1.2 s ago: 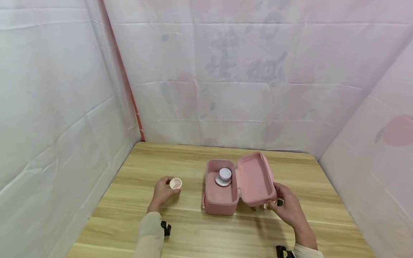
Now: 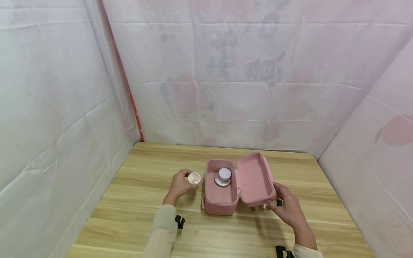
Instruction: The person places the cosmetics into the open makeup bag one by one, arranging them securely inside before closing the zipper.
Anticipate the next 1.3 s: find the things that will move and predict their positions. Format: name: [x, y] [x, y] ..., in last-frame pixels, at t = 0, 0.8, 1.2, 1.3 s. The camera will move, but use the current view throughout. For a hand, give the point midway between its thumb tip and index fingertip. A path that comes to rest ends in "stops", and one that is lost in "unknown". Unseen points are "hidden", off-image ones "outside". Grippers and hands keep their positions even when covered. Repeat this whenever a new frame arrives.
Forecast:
small round concealer palette: [194, 178] [201, 173] [204, 170] [204, 170]
left hand: [199, 182] [207, 177] [209, 175] [210, 174]

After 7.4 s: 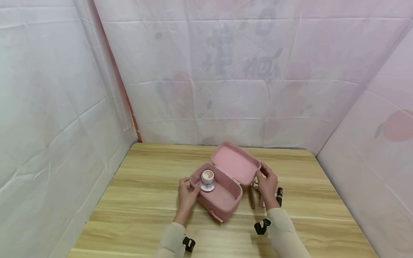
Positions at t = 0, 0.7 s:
right hand: [265, 168] [258, 178]

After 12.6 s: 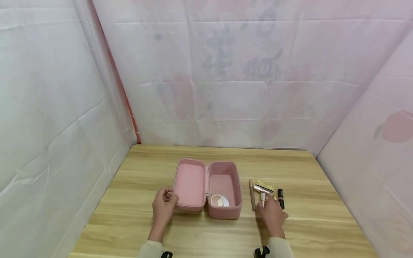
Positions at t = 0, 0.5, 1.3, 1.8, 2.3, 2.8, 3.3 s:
pale pink lipstick: [263, 199] [264, 198] [264, 195] [260, 189] [251, 182] [240, 175] [231, 173]
right hand: [269, 204] [269, 201] [268, 196] [265, 189] [256, 183] [245, 177] [234, 176]

